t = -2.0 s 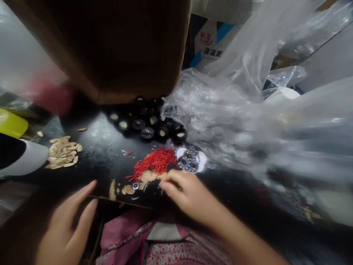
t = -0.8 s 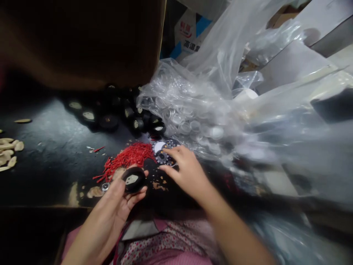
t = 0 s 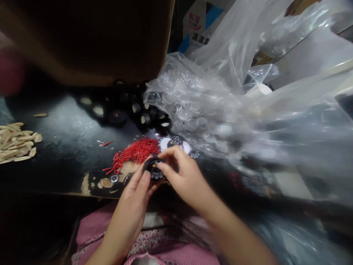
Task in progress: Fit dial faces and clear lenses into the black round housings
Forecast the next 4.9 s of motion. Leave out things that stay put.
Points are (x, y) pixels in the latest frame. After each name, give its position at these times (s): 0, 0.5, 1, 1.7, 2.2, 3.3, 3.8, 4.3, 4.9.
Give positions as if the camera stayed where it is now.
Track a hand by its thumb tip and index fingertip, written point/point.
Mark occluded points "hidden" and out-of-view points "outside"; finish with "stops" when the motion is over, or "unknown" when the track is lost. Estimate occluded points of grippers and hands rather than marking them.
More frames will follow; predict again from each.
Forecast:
black round housing: (154, 169) (156, 183) (134, 181) (134, 172) (139, 167) (140, 175) (138, 174) (143, 173) (148, 170)
printed dial face: (157, 172) (159, 183) (138, 180) (137, 171) (142, 167) hidden (138, 175) (144, 173) (151, 172)
red pointer needle: hidden hidden hidden (151, 166) (146, 173) hidden hidden hidden hidden
clear round lens: hidden hidden hidden hidden hidden hidden hidden (196, 122) (152, 170)
left hand: (149, 169)/(152, 160) (160, 183)/(160, 171) (140, 182)/(136, 169) (133, 170)/(135, 160) (138, 169)/(137, 155) (144, 179)/(143, 169) (139, 173)/(141, 165) unknown
right hand: (161, 163)/(155, 160) (167, 181)/(160, 173) (163, 157)/(164, 158) (151, 166)/(154, 168) (150, 171)/(151, 177) (150, 179)/(157, 189) (148, 172)/(148, 175) (191, 127)/(191, 119) (156, 168)/(145, 158)

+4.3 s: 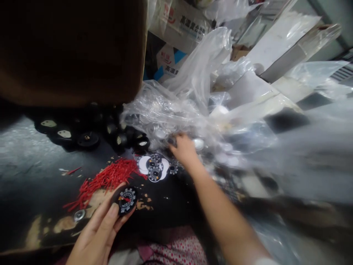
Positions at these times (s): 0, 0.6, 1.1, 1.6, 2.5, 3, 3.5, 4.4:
black round housing: (118, 202) (126, 198) (118, 213) hidden hidden hidden hidden hidden
printed dial face: (119, 203) (127, 200) hidden hidden hidden hidden hidden hidden
printed dial face: hidden hidden hidden hidden hidden hidden (157, 176) (146, 195)
clear round lens: (173, 141) (128, 197) (120, 213) hidden hidden hidden hidden hidden
pile of black round housings: (97, 131) (97, 131) (97, 131) (97, 131) (87, 132) (77, 139) stops
right hand: (169, 145)/(169, 138) (132, 195)/(120, 185) (116, 186)/(120, 205) (105, 148)/(107, 132) (110, 140)/(117, 124) (142, 166)/(133, 168) (157, 193)/(150, 192) (146, 191)/(147, 182)

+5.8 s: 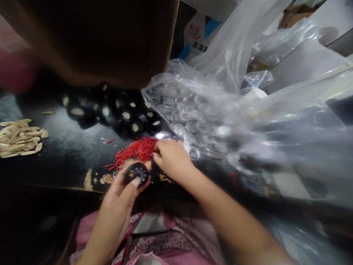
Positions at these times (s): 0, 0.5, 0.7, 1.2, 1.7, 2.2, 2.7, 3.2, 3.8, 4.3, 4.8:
black round housing: (136, 175) (136, 167) (138, 172) (147, 169) (148, 175) (149, 172) (152, 170) (162, 171) (154, 182) hidden hidden
printed dial face: (137, 175) (137, 167) (139, 172) (148, 170) (151, 170) (152, 171) (154, 171) (163, 171) (155, 183) hidden hidden
red pointer needle: hidden (150, 165) (153, 169) (150, 174) (151, 174) (152, 173) (154, 170) (162, 170) hidden hidden hidden
clear round lens: (194, 154) (194, 154) (194, 154) (194, 154) (194, 154) (194, 154) (195, 156) (172, 169) (156, 182) hidden hidden
left hand: (138, 174)/(135, 162) (138, 167)/(141, 159) (136, 172)/(133, 158) (150, 174)/(150, 161) (151, 181)/(150, 171) (149, 175)/(150, 162) (147, 173)/(148, 161) (152, 168)/(161, 164) (162, 181)/(162, 166) (76, 171)/(87, 153) (97, 136)/(90, 132)
right hand: (157, 152)/(156, 154) (153, 168)/(153, 168) (155, 170)/(159, 175) (155, 174)/(156, 181) (157, 179)/(158, 189) (157, 174)/(154, 176) (182, 158)/(184, 150) (179, 165)/(171, 154) (159, 158)/(159, 176) (135, 186)/(137, 194) (175, 151)/(175, 141)

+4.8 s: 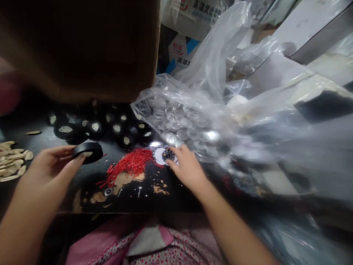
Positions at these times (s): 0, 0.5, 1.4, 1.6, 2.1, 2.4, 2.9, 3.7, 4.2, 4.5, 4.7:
black round housing: (88, 152) (138, 179) (149, 191) (141, 194) (120, 189) (119, 187) (123, 186) (138, 184) (138, 183) (139, 185) (142, 182)
printed dial face: (168, 155) (162, 174) (152, 192) (145, 195) (123, 188) (120, 186) (126, 185) (142, 184) (140, 183) (140, 185) (144, 184)
red pointer needle: hidden hidden hidden hidden hidden (144, 172) (140, 184) (140, 189) (140, 190) (144, 184) (146, 181)
left hand: (87, 154)/(80, 150) (132, 178)/(139, 171) (152, 193)/(150, 181) (143, 196)/(141, 184) (122, 187)/(124, 179) (120, 186)/(121, 177) (121, 185)/(125, 176) (141, 190)/(139, 179) (139, 190)/(138, 175) (136, 188)/(137, 180) (141, 189)/(139, 175)
right hand: (168, 160)/(168, 150) (161, 167)/(162, 169) (159, 189)/(156, 183) (154, 189)/(148, 185) (148, 172)/(150, 176) (147, 172)/(148, 176) (141, 183)/(144, 183) (147, 187)/(149, 195) (146, 191)/(146, 193) (145, 184)/(145, 187) (149, 183)/(148, 185)

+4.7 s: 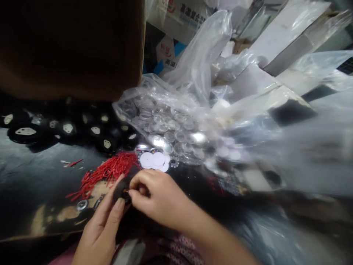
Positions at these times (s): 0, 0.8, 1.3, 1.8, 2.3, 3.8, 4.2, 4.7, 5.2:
black round housing: (124, 191) (125, 197) (122, 206) hidden hidden hidden hidden hidden hidden
black round housing: hidden hidden hidden hidden (92, 150) (131, 192) (130, 209) (85, 217) (99, 206)
printed dial face: hidden hidden hidden hidden (159, 160) (135, 197) (132, 211) (87, 217) (100, 207)
clear round lens: hidden (126, 197) (124, 206) hidden hidden hidden hidden hidden hidden
left hand: (122, 199)/(121, 184) (125, 193)/(128, 179) (131, 206)/(131, 187) (22, 226)/(33, 202) (101, 152)/(92, 146) (129, 199)/(131, 183) (131, 215)/(134, 199) (85, 214)/(86, 202) (99, 206)/(97, 188)
right hand: (130, 192)/(130, 195) (132, 192)/(119, 182) (123, 177)/(124, 197) (104, 208)/(107, 217) (155, 164)/(155, 154) (135, 188)/(141, 185) (138, 206)/(133, 198) (120, 184)/(123, 186) (122, 198)/(123, 202)

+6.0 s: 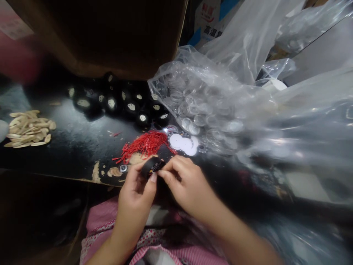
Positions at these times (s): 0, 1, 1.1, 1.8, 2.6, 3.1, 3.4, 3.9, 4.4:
black round housing: (152, 167) (155, 165) (158, 165) (156, 166) (159, 177) hidden hidden hidden hidden
black round housing: (143, 119) (143, 119) (143, 119) (143, 119) (143, 119) (143, 119) (138, 116) (144, 153) (158, 158)
printed dial face: (155, 168) (156, 165) (159, 165) (157, 166) (159, 180) hidden hidden hidden hidden
printed dial face: hidden hidden hidden hidden hidden hidden (176, 140) (169, 149) (162, 158)
clear round lens: hidden hidden hidden (200, 126) (160, 178) hidden hidden hidden hidden
left hand: (156, 171)/(153, 164) (154, 167)/(156, 163) (157, 167)/(160, 164) (155, 163)/(159, 158) (167, 177)/(165, 162) (101, 160)/(102, 149) (144, 115)/(137, 109) (135, 149)/(142, 143) (153, 156)/(157, 152)
right hand: (160, 171)/(164, 180) (161, 165)/(160, 167) (161, 167)/(160, 167) (197, 129)/(192, 124) (160, 153)/(161, 172) (143, 176)/(144, 181) (170, 153)/(169, 153) (173, 148)/(168, 143) (166, 152)/(168, 156)

